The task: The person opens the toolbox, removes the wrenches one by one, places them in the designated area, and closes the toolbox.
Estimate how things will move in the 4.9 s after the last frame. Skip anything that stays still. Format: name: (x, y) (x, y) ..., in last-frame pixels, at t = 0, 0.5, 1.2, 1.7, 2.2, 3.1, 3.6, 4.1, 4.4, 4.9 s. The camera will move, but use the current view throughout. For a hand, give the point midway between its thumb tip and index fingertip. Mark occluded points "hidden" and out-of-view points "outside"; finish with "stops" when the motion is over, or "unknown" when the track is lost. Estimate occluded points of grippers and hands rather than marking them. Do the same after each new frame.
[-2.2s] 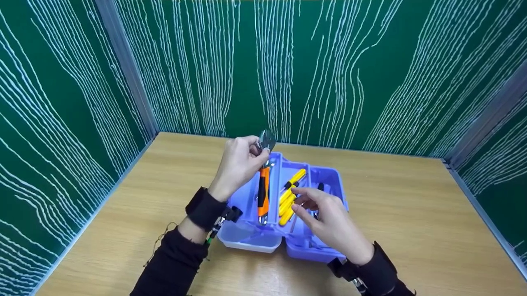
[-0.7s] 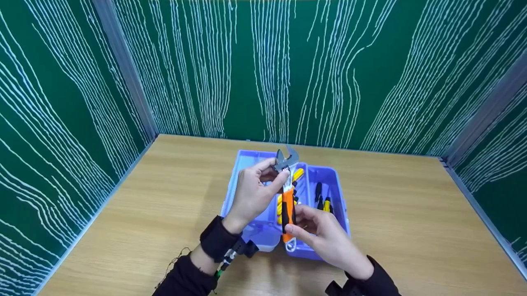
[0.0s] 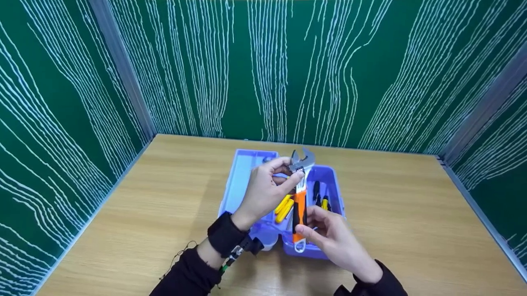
adjustable wrench with orange and black handle: (301, 200) (310, 201) (325, 198) (339, 194) (353, 193) (369, 201) (378, 208) (383, 215) stops
left hand: (313, 168) (320, 171) (319, 174) (312, 180) (303, 185) (292, 189) (290, 190) (287, 189) (287, 188) (283, 186)
right hand: (307, 222) (316, 223) (330, 219) (343, 212) (357, 211) (375, 214) (385, 218) (392, 224) (396, 223) (398, 228)

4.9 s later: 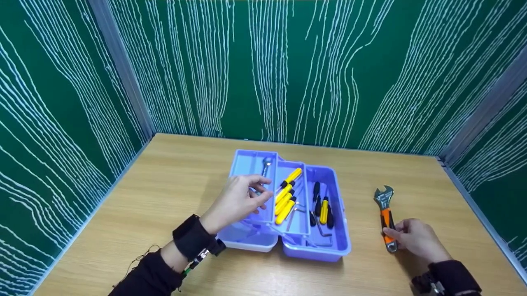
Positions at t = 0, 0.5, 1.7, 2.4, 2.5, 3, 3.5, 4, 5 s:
left hand: (283, 188) (282, 185) (281, 167) (280, 160) (281, 159) (281, 157) (279, 155) (279, 154) (282, 157)
right hand: (398, 230) (400, 232) (393, 215) (357, 204) (350, 204) (319, 204) (304, 205) (301, 209) (297, 210)

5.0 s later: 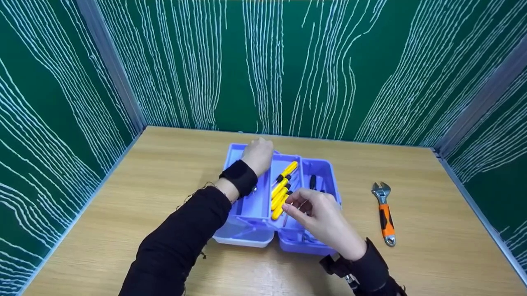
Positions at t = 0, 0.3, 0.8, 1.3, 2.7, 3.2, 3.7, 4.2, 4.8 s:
silver open-ended wrench: (258, 171) (255, 172) (255, 172) (257, 167) (266, 186) (275, 197) (281, 204) (290, 209) (309, 203)
left hand: (278, 150) (277, 149) (274, 150) (276, 145) (278, 159) (284, 169) (286, 175) (294, 181) (309, 195)
right hand: (294, 204) (295, 204) (295, 203) (295, 202) (291, 206) (291, 211) (296, 218) (305, 223) (322, 218)

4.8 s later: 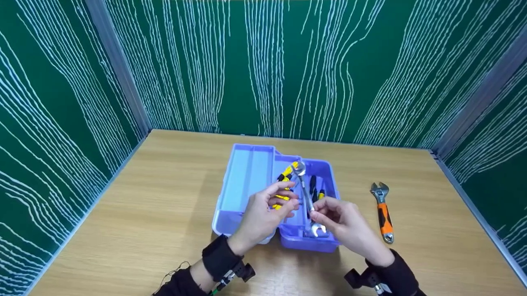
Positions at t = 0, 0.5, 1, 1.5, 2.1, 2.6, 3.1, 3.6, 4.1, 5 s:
silver open-ended wrench: (308, 199) (335, 193) (367, 194) (395, 201) (403, 208) (402, 212) (399, 212) stops
left hand: (308, 191) (320, 210) (324, 227) (329, 244) (335, 265) (335, 278) (332, 279) (327, 275) (310, 244) (242, 187)
right hand: (321, 213) (346, 207) (376, 207) (402, 211) (411, 217) (411, 219) (411, 219) (412, 223) (410, 215) (363, 200)

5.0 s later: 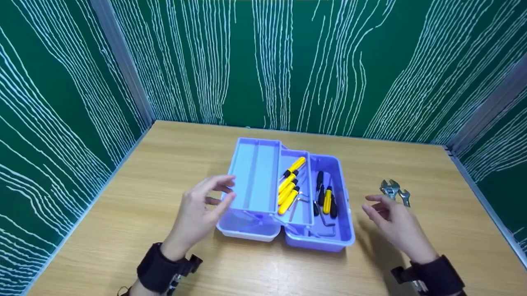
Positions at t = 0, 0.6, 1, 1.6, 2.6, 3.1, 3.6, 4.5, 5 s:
left hand: (246, 185) (225, 178) (234, 187) (240, 194) (237, 190) (229, 185) (227, 177) (231, 168) (238, 168)
right hand: (373, 200) (356, 201) (355, 201) (356, 201) (349, 202) (348, 198) (346, 191) (350, 192) (362, 192)

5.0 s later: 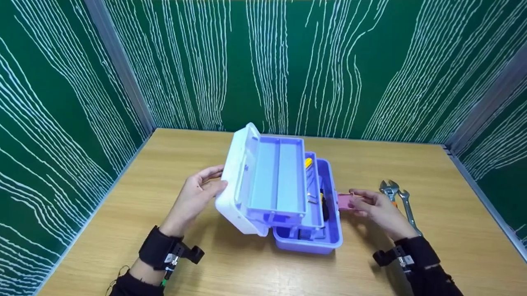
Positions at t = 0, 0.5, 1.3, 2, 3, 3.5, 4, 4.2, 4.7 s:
purple toolbox with white lid: (282, 190) (289, 190) (297, 189) (303, 191) (307, 194) (308, 198) stops
left hand: (237, 172) (250, 173) (277, 183) (308, 191) (341, 207) (349, 218) (351, 220) (351, 219) (343, 218)

